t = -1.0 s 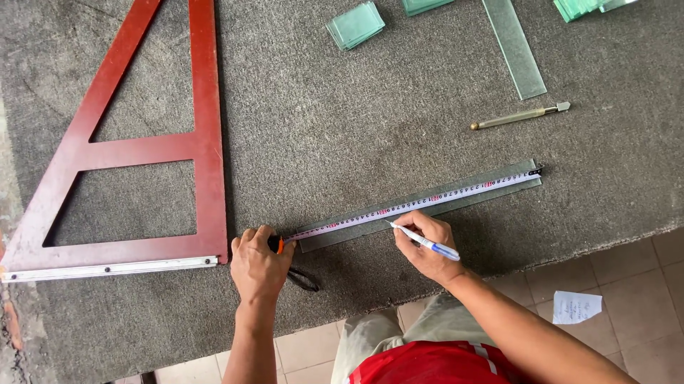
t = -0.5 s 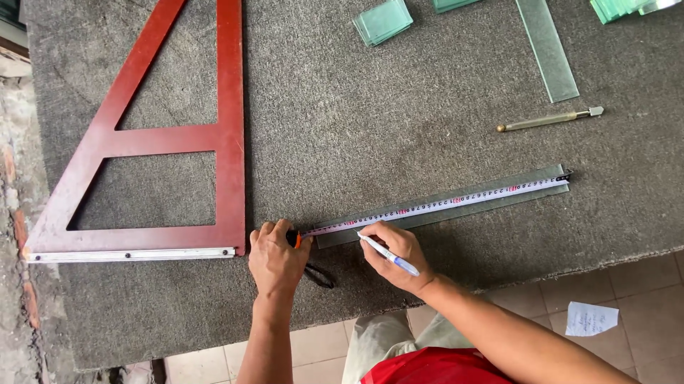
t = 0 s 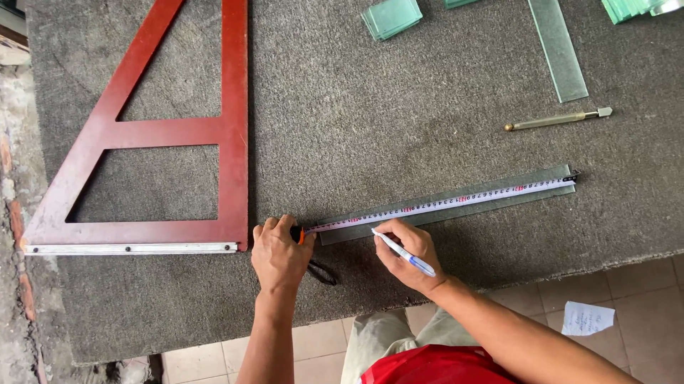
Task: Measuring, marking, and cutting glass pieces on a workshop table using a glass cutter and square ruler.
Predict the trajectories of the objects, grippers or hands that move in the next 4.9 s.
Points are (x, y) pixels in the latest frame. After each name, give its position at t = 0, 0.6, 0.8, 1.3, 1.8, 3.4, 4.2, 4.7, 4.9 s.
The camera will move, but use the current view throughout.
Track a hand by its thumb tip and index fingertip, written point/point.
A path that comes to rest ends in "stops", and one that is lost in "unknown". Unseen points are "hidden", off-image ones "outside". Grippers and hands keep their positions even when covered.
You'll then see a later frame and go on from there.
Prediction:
orange and black tape measure: (295, 236) (297, 234) (297, 234) (352, 244) (567, 187) outside stops
white and blue marker pen: (404, 253) (404, 251) (403, 251) (496, 291) (618, 178) outside stops
glass cutter with brass end: (558, 119) (558, 119) (558, 119) (558, 119) (558, 119) (632, 99) (640, 149) (638, 140) (601, 148)
small stack of short glass pieces: (391, 17) (391, 17) (391, 17) (391, 17) (391, 17) outside outside stops
left hand: (311, 238)/(294, 225) (314, 236)/(297, 222) (314, 236)/(296, 222) (366, 246)/(354, 236) (605, 197)/(578, 147) outside unknown
right hand: (376, 238)/(379, 231) (378, 237)/(381, 229) (377, 236)/(380, 229) (470, 268)/(459, 256) (592, 159)/(567, 160) (606, 148)/(606, 129) (592, 185)/(607, 188) (592, 168)/(609, 175) (556, 177)/(572, 182)

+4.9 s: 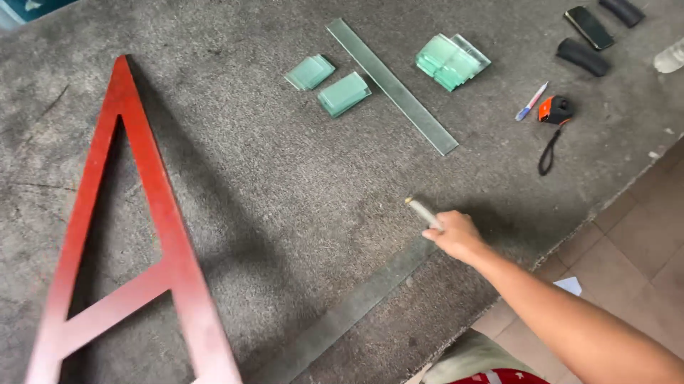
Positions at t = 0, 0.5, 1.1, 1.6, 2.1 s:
red triangular square ruler: hidden (224, 280) (234, 263) stops
glass cutter with brass end: (427, 217) (381, 281) (374, 290) stops
right hand: (425, 234)/(437, 232) (379, 301)/(385, 306) (365, 317)/(365, 320) (361, 319)/(359, 323) (364, 310)/(364, 323)

